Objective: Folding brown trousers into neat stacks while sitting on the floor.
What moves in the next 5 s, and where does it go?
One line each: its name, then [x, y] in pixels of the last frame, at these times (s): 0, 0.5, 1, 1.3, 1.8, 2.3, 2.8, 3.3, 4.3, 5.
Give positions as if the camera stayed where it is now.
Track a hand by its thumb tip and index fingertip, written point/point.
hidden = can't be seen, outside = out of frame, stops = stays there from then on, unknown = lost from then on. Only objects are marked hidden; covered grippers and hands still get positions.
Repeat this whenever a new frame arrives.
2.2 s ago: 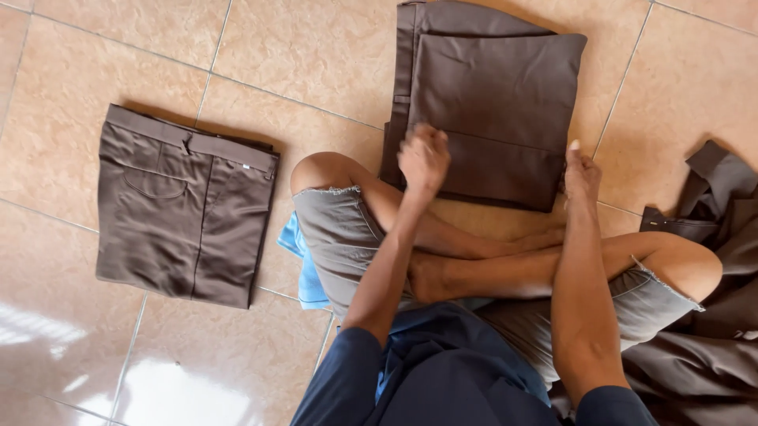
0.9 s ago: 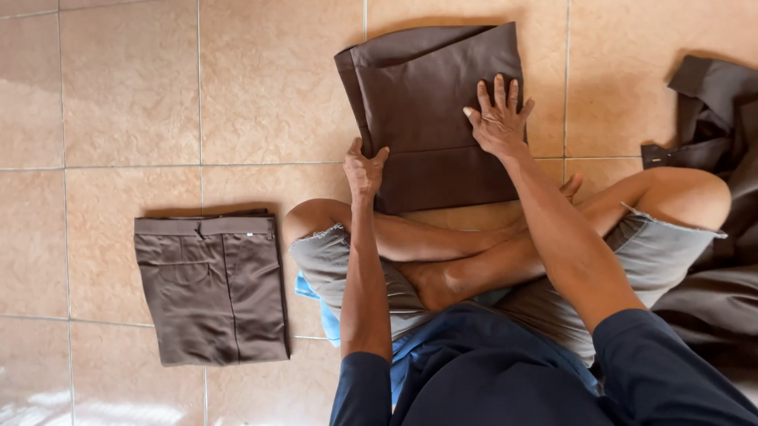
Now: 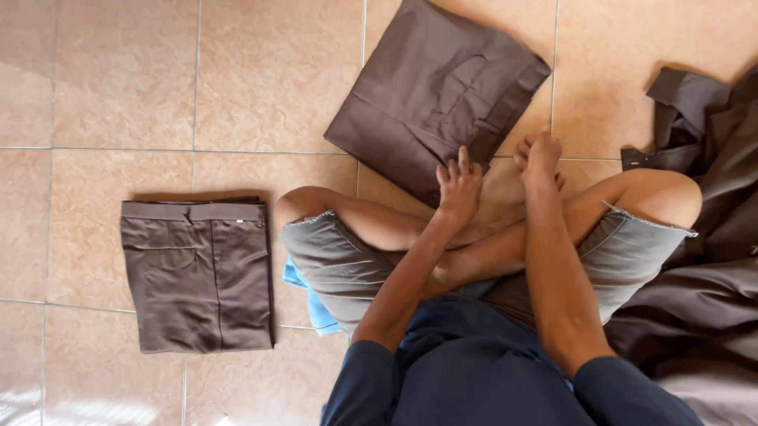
folded brown trousers: [436, 101] [456, 81] [453, 85] [472, 93] [470, 88] [457, 97] [445, 85] [443, 91] [449, 107] [448, 105]
left hand: [471, 176]/[473, 163] [408, 163]/[388, 150] [402, 163]/[391, 164] [392, 137]/[389, 145] [362, 67]/[358, 68] [405, 145]/[367, 143] [386, 140]/[367, 144] [401, 149]/[368, 138] [396, 143]/[374, 145] [418, 156]/[374, 125]
right hand: [547, 121]/[535, 133] [512, 123]/[530, 115] [538, 120]/[555, 114] [480, 140]/[511, 112] [469, 149]/[502, 120] [464, 151]/[496, 119] [522, 120]/[547, 113] [527, 123]/[538, 121] [517, 131]/[540, 128] [520, 134]/[534, 129]

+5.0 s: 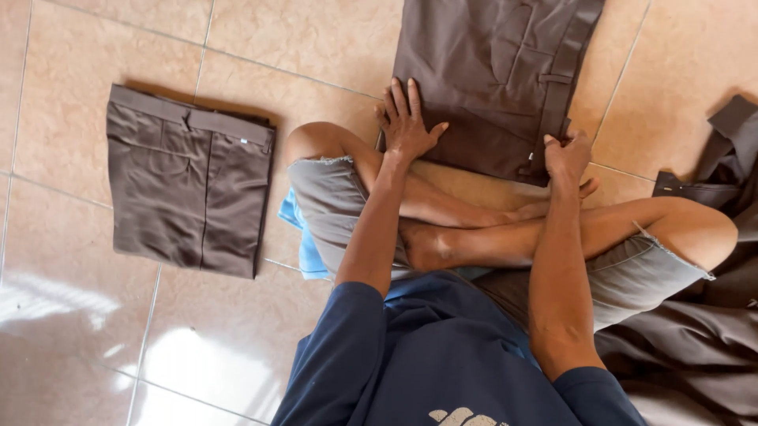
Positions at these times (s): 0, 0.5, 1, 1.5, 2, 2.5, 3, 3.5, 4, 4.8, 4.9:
left hand: [446, 129]/[410, 82] [420, 99]/[400, 80] [413, 91]/[397, 86] [420, 76]/[399, 68] [426, 90]/[410, 64] [413, 95]/[395, 79] [418, 93]/[393, 93] [419, 89]/[402, 89] [435, 83]/[417, 78] [422, 109]/[405, 92] [415, 109]/[399, 92]
right hand: [551, 134]/[565, 133] [553, 124]/[564, 130] [556, 107]/[575, 115] [558, 100]/[584, 96] [558, 104]/[575, 103] [550, 112]/[571, 109] [556, 116]/[574, 115] [551, 115]/[571, 115] [558, 102]/[573, 100] [565, 109]/[574, 98] [560, 103]/[568, 93]

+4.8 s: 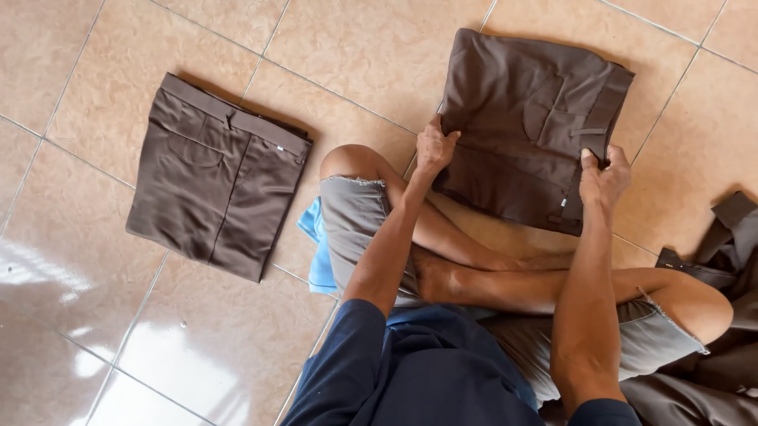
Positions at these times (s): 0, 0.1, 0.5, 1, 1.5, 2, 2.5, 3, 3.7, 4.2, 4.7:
folded brown trousers: [531, 130] [522, 128] [437, 88] [190, 168] [198, 215] [201, 204] [196, 199] [206, 220] stops
left hand: [454, 135]/[441, 118] [448, 134]/[435, 116] [348, 110]/[336, 100] [100, 258]/[77, 255] [192, 281]/[197, 292] [181, 269]/[188, 277] [191, 264]/[185, 283] [297, 154]/[271, 143] outside outside outside
right hand: [590, 155]/[600, 146] [587, 150]/[595, 141] [517, 66]/[520, 52] [208, 87]/[211, 79] [254, 173]/[260, 152] [270, 161]/[269, 152] [256, 156]/[251, 139] [419, 118]/[428, 93] outside outside outside

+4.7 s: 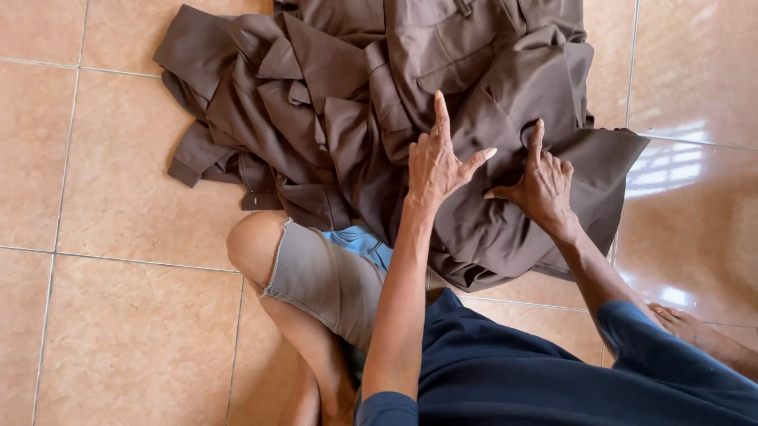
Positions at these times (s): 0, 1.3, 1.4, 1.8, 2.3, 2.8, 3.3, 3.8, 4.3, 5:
loose brown trousers: [521, 136] [472, 152] [461, 145] [368, 158] [54, 322] outside outside outside outside outside
left hand: [493, 151]/[438, 94] [441, 187]/[426, 168] [422, 183]/[410, 168] [338, 183]/[327, 171] outside outside outside outside outside outside
right hand: [489, 197]/[541, 125] [452, 222]/[473, 181] [449, 230]/[476, 159] [382, 192]/[365, 156] [76, 278]/[57, 233] outside outside/[104, 388] outside outside/[181, 414] outside

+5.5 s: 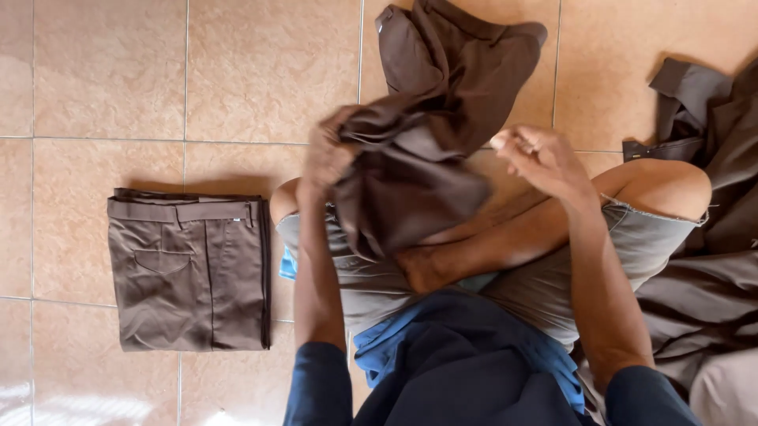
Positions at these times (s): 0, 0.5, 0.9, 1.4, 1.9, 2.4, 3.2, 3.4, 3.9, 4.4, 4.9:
loose brown trousers: [432, 124] [414, 101] [418, 105] [433, 115] [424, 58] [401, 85] [408, 94] [407, 101] [401, 105] [402, 118] [396, 118]
left hand: [356, 157]/[368, 113] [428, 199]/[418, 158] [396, 149]/[384, 132] [347, 112]/[337, 84] [301, 110]/[286, 89] [417, 137]/[401, 99] [384, 157]/[389, 137] [392, 179]/[389, 138] [459, 162]/[467, 138] [345, 128]/[343, 129] [333, 130]/[335, 134]
right hand: [496, 146]/[498, 142] [467, 156]/[471, 111] [475, 135]/[482, 140] [525, 98]/[537, 82] [539, 158]/[544, 158] [470, 167]/[478, 156] [487, 137]/[485, 130] [493, 165]/[484, 152] [483, 168]/[482, 164] [485, 167]/[499, 161] [477, 182]/[494, 167]

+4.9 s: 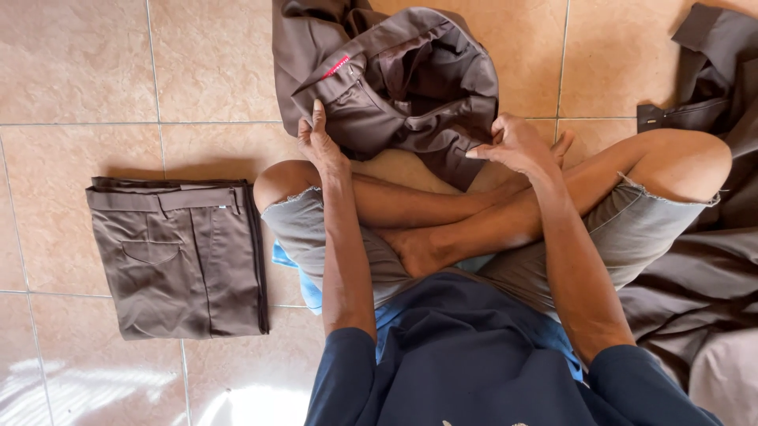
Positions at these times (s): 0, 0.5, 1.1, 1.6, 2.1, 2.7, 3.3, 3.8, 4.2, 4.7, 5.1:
loose brown trousers: [385, 89] [409, 77] [406, 76] [410, 83] [411, 84] [387, 91] [409, 76] [396, 86] [444, 88] outside [497, 31]
left hand: [317, 106]/[319, 110] [509, 108]/[520, 83] [472, 97]/[479, 67] [476, 124]/[492, 100] [489, 132]/[492, 108] [450, 120]/[440, 106] [431, 77]/[430, 53] [479, 112]/[471, 87] [577, 137]/[581, 118] outside [326, 108]/[327, 116]
right hand: [475, 157]/[494, 138] [523, 119]/[548, 92] [508, 143]/[503, 132] [511, 135]/[512, 138] [513, 124]/[522, 120] [466, 133]/[476, 115] [498, 132]/[505, 112] [506, 123]/[508, 110] [333, 172]/[324, 116] [513, 36]/[525, 40] [554, 118]/[556, 120]

